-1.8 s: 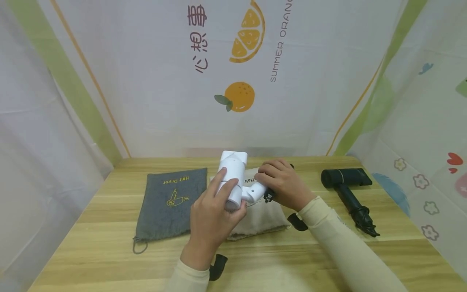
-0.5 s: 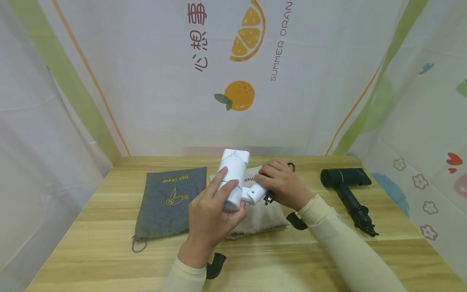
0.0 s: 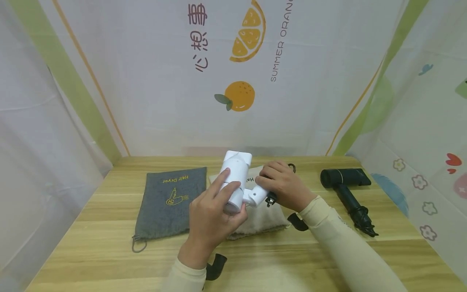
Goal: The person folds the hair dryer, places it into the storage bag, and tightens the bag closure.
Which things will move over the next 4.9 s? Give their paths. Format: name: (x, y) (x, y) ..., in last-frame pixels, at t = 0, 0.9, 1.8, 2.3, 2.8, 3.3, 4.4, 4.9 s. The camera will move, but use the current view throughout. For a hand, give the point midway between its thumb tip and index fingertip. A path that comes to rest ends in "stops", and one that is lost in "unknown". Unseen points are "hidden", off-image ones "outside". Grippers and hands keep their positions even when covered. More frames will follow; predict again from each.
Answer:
white folding hair dryer: (239, 182) (241, 183) (242, 184) (243, 185) (244, 185) stops

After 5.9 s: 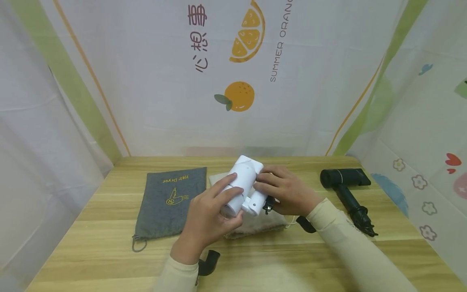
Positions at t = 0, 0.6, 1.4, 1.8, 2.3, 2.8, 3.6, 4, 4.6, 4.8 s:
white folding hair dryer: (245, 187) (243, 186) (245, 187) (248, 186) (249, 187) (250, 186) (258, 184) stops
beige drawstring storage bag: (255, 220) (255, 220) (255, 220) (255, 220) (255, 220) (255, 220) (255, 220) (253, 208) (250, 204) (248, 203)
left hand: (237, 202) (235, 201) (236, 202) (239, 200) (238, 200) (220, 200) (235, 235) (233, 229) (235, 213) (234, 210)
right hand: (257, 193) (255, 192) (258, 193) (260, 193) (263, 197) (264, 200) (269, 202) stops

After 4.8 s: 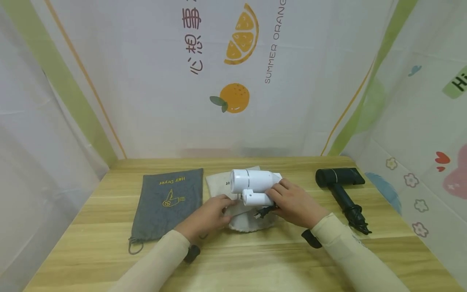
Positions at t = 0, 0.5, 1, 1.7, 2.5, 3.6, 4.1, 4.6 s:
white folding hair dryer: (255, 186) (256, 188) (258, 197) (256, 207) (257, 214) stops
beige drawstring storage bag: (240, 202) (241, 201) (242, 204) (240, 188) (242, 193) stops
left hand: (230, 210) (231, 208) (230, 204) (227, 200) (228, 201) (230, 204) stops
right hand: (266, 205) (268, 209) (269, 218) (268, 228) (266, 236) stops

